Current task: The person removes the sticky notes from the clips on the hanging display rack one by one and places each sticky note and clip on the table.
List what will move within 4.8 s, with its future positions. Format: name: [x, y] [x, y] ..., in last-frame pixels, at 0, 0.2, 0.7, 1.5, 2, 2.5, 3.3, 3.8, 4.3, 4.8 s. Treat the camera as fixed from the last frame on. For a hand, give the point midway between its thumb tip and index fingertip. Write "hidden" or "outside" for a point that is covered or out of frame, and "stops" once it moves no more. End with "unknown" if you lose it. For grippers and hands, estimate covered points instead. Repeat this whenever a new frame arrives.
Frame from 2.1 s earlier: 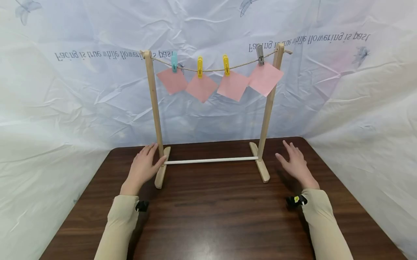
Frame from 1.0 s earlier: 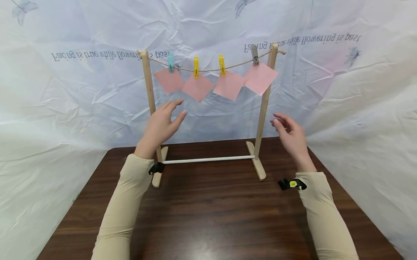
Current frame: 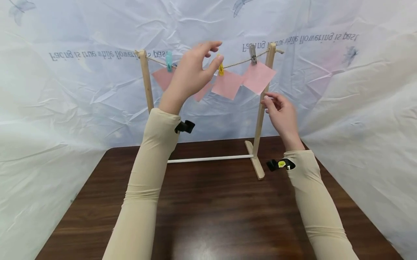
left hand: [225, 49] [234, 36] [248, 27] [256, 40] [259, 46] [261, 47] [260, 43] stops
right hand: [267, 94] [263, 93] [259, 91] [259, 93] stops

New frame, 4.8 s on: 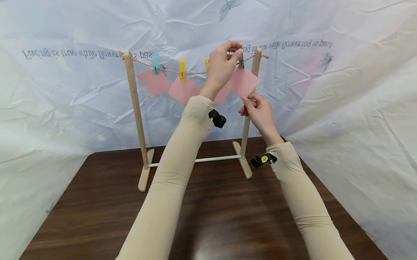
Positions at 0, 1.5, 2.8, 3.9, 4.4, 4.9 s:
grey clothespin: [241, 61] [235, 45] [149, 36] [86, 83] [94, 123] [104, 145]
pink sticky note: [244, 84] [245, 83] [257, 90] [270, 111] [269, 127] [267, 140]
left hand: [245, 46] [234, 30] [142, 16] [78, 69] [88, 113] [101, 138]
right hand: [245, 97] [247, 98] [263, 103] [280, 119] [281, 134] [278, 145]

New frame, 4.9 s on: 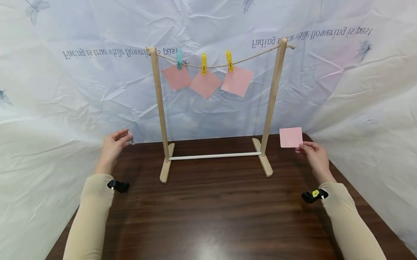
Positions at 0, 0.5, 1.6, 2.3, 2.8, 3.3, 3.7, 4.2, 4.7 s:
grey clothespin: [131, 139] [138, 156] [149, 169] [150, 170] stops
pink sticky note: [291, 137] [290, 147] [282, 157] [280, 160] [278, 162] stops
left hand: [128, 132] [136, 151] [148, 165] stops
right hand: [304, 144] [303, 154] [295, 161] [294, 161] [293, 163] stops

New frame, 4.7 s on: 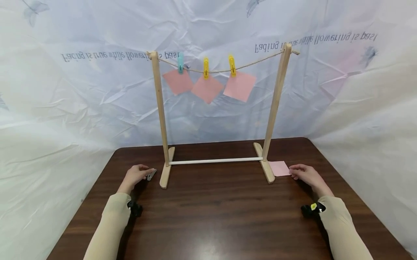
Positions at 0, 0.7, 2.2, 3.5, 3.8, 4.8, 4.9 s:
left hand: [150, 170] [150, 170] [154, 155] [192, 128] [200, 116] [211, 77] [212, 73]
right hand: [294, 171] [293, 169] [294, 151] [275, 135] [271, 131] [259, 113] [257, 112]

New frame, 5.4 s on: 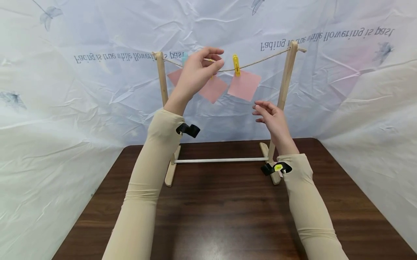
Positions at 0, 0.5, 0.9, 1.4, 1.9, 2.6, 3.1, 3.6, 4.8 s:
yellow clothespin: [237, 65] [237, 65] [237, 65] [236, 65] [238, 65] [237, 67] [234, 65] [228, 53] [163, 63]
pink sticky note: [244, 85] [244, 85] [244, 85] [244, 86] [247, 86] [246, 88] [244, 89] [242, 92] [275, 98]
left hand: [225, 55] [235, 47] [237, 52] [238, 56] [241, 54] [240, 57] [237, 55] [229, 44] [158, 55]
right hand: [257, 103] [253, 102] [249, 101] [246, 102] [249, 100] [248, 102] [247, 103] [245, 106] [278, 112]

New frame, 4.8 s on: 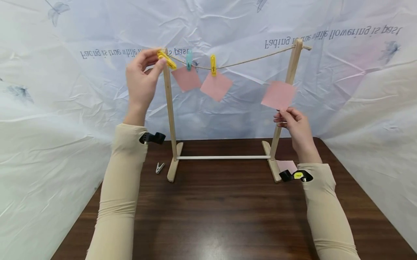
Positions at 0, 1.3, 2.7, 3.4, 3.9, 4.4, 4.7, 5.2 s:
yellow clothespin: [167, 60] [109, 95] [130, 138] [141, 150] [146, 157] [149, 160] stops
pink sticky note: [279, 96] [312, 106] [316, 128] [315, 137] [312, 146] [311, 150] [309, 152] [308, 155]
left hand: [163, 52] [106, 87] [128, 137] [139, 149] [143, 157] [147, 161] stops
right hand: [282, 110] [313, 118] [323, 138] [326, 147] [325, 153] [325, 156] [321, 157] [321, 161]

